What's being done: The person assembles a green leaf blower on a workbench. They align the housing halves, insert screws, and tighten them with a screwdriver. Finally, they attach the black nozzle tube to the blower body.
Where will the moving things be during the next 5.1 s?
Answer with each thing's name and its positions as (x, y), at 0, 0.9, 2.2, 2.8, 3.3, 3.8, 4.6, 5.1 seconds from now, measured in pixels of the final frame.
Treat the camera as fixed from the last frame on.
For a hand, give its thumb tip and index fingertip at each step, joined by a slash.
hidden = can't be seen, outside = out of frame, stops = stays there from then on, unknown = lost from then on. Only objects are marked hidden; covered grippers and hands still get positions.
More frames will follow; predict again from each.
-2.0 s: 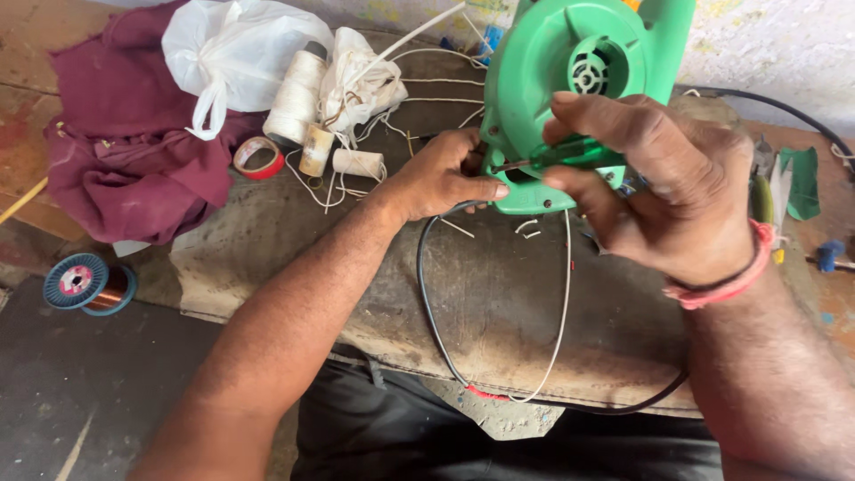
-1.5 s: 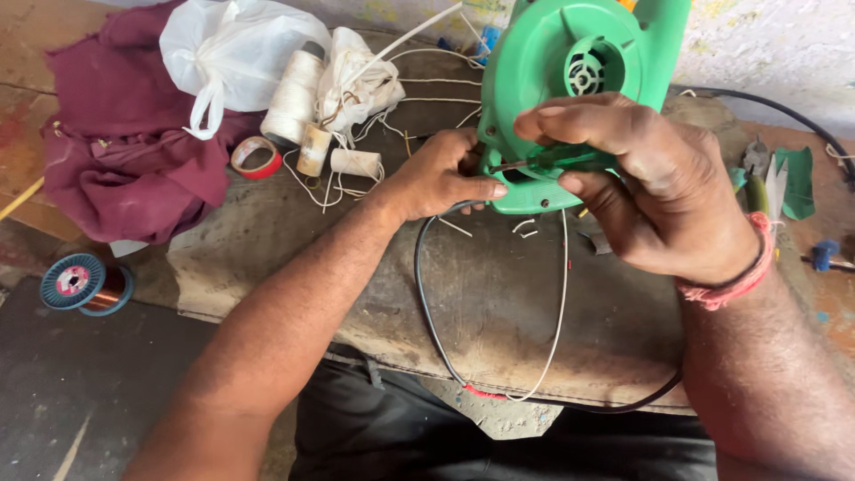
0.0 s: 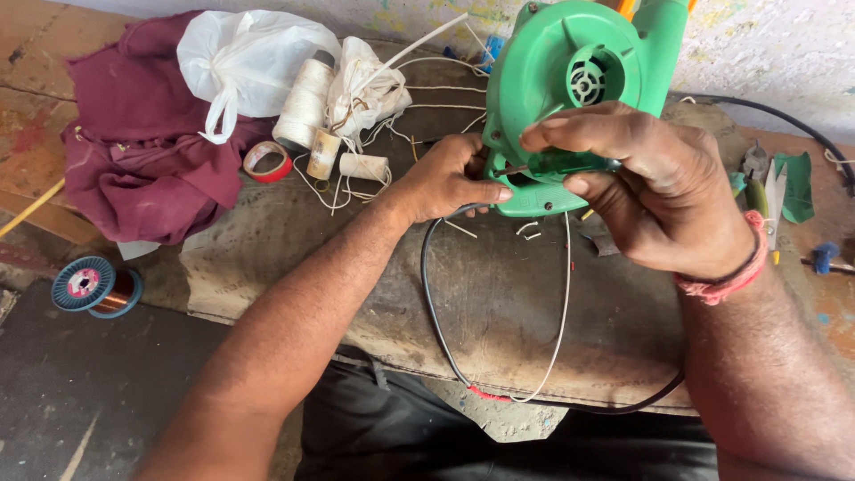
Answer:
green leaf blower: (569, 91) (569, 91) (562, 92) (566, 96) (565, 94) (564, 98) (552, 98) (553, 97)
green-handled screwdriver: (553, 163) (558, 161) (653, 215) (615, 214) (616, 206) (601, 210) (587, 214) (582, 218)
right hand: (566, 174)/(559, 139) (542, 162)/(594, 133) (695, 203)/(787, 158) (634, 209)/(706, 187) (637, 202)/(710, 171) (607, 209)/(650, 190) (614, 226)/(614, 215) (592, 243)/(602, 197)

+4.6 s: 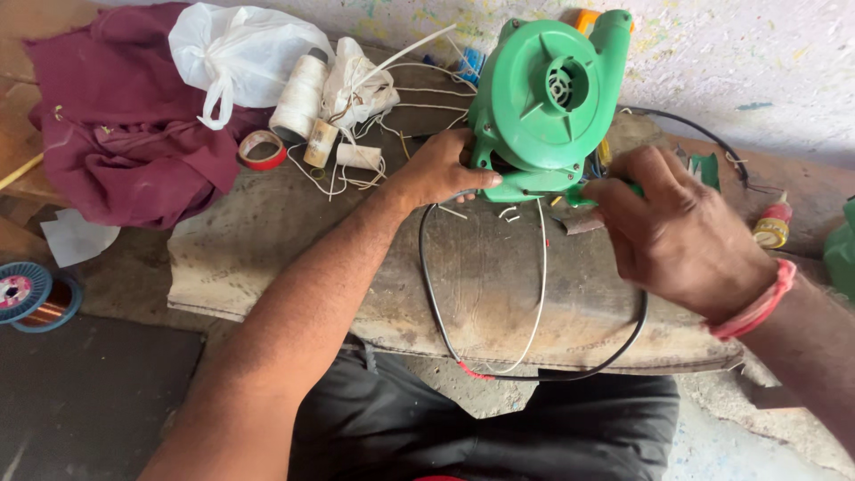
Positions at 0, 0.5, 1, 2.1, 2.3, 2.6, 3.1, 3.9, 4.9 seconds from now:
right hand: (606, 202)/(605, 194) (592, 214)/(597, 177) (591, 214)/(585, 193) (587, 218)/(592, 172) (598, 207)/(589, 186) (611, 203)/(595, 186) (599, 215)/(600, 179) (588, 206)/(613, 167) (619, 205)/(634, 186)

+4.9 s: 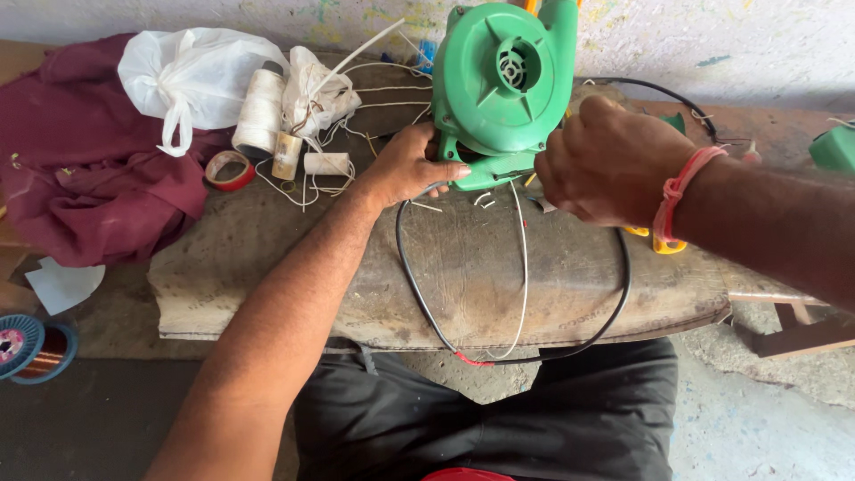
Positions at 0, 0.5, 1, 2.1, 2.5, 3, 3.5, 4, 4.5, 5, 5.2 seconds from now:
green-handled screwdriver: (526, 171) (524, 166) (588, 205) (622, 213) (627, 209) (626, 209) (638, 199) (576, 189) (568, 189) (549, 191) (554, 179)
left hand: (465, 171)/(461, 150) (465, 168)/(457, 151) (459, 158)/(454, 145) (480, 192)/(484, 146) (457, 191)/(465, 137) (488, 205)/(485, 128) (490, 204)/(484, 147) stops
right hand: (577, 178)/(588, 157) (569, 173)/(586, 162) (595, 218)/(610, 212) (627, 229)/(640, 214) (632, 224)/(646, 211) (631, 224)/(647, 213) (649, 207)/(684, 198) (578, 200)/(593, 176) (576, 202)/(589, 181) (584, 219)/(561, 206) (555, 200)/(566, 168)

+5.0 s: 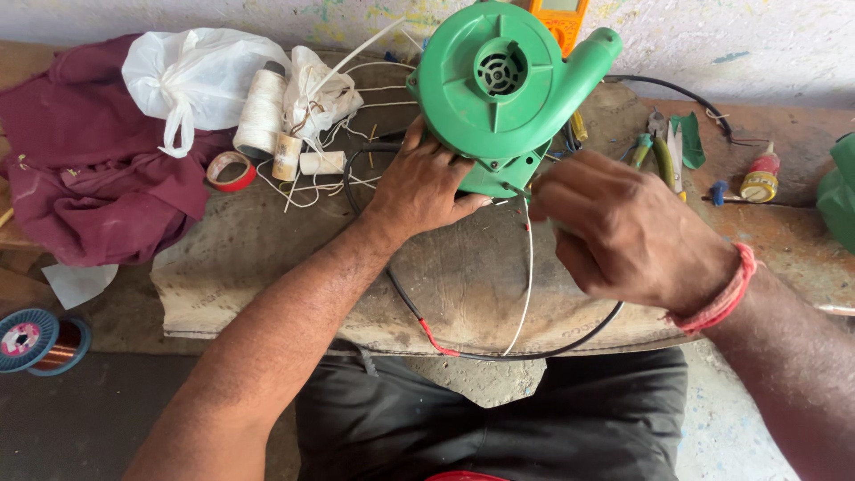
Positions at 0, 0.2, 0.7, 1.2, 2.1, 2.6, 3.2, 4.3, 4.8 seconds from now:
green-handled screwdriver: (530, 195) (538, 182) (541, 174) (545, 166) (541, 160) (545, 170) stops
right hand: (568, 225)/(542, 211) (539, 203)/(550, 170) (520, 194)/(528, 144) (531, 186)/(530, 126) (533, 182)/(532, 128) (536, 189)/(525, 141) (539, 189)/(526, 137) (558, 193)/(532, 152) (550, 194)/(538, 153)

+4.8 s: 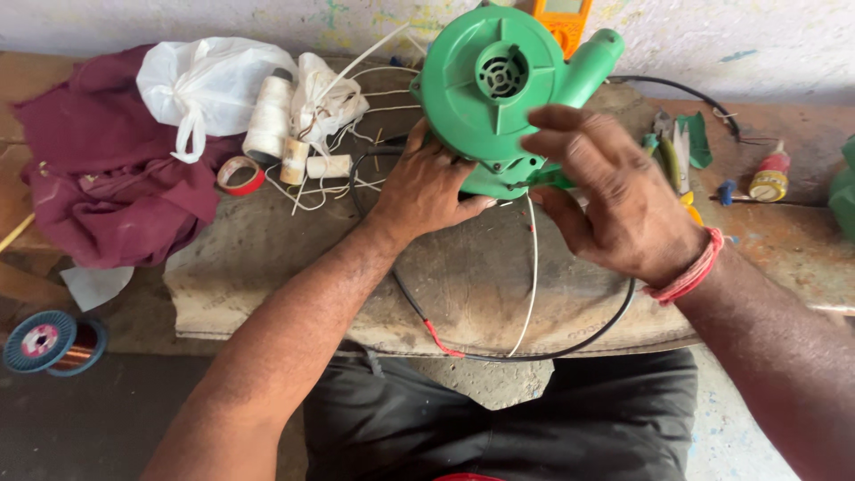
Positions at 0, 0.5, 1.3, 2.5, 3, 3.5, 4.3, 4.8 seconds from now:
green-handled screwdriver: (549, 176) (555, 175) (544, 175) (539, 167) (539, 173) (548, 167) (519, 182) (531, 173)
right hand: (550, 196)/(537, 155) (544, 188)/(562, 148) (565, 180)/(564, 156) (560, 166)/(593, 140) (544, 175)/(606, 168) (571, 179)/(602, 167) (571, 185)/(568, 161) (571, 174)/(587, 167)

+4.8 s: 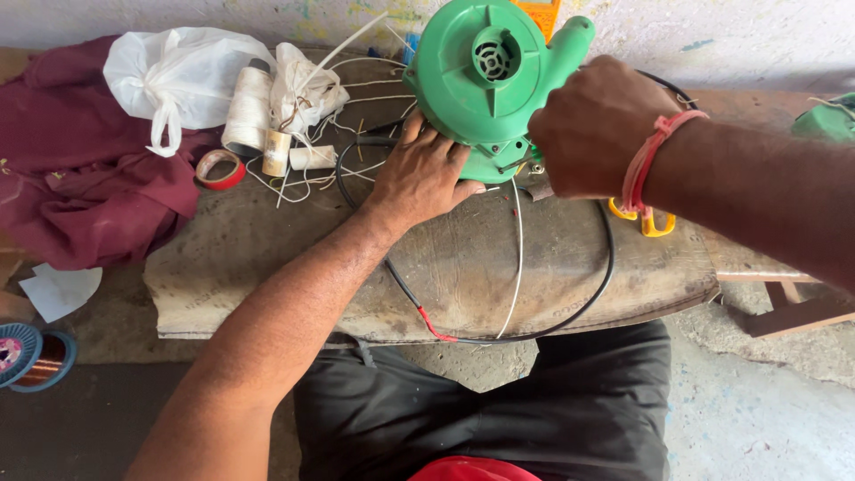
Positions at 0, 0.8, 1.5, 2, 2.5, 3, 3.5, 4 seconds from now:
green leaf blower: (488, 83) (485, 81) (484, 69) (437, 28) (426, 34) (421, 38) (427, 43) (431, 46)
green-handled screwdriver: (526, 159) (694, 148) (695, 161) (688, 158) (685, 157) (686, 157) (684, 157) (678, 152)
left hand: (480, 194)/(474, 127) (477, 192)/(470, 129) (463, 162)/(478, 113) (456, 99)/(440, 49) (483, 84)/(450, 51) (477, 80)/(453, 59) (468, 106)/(455, 83) (464, 118)/(452, 91)
right hand: (565, 158)/(580, 150) (696, 166)/(711, 162) (687, 173)/(707, 167) (684, 172)/(703, 165) (686, 173)/(701, 167) (685, 173)/(702, 169) (684, 171)/(700, 166) (693, 162)/(699, 165)

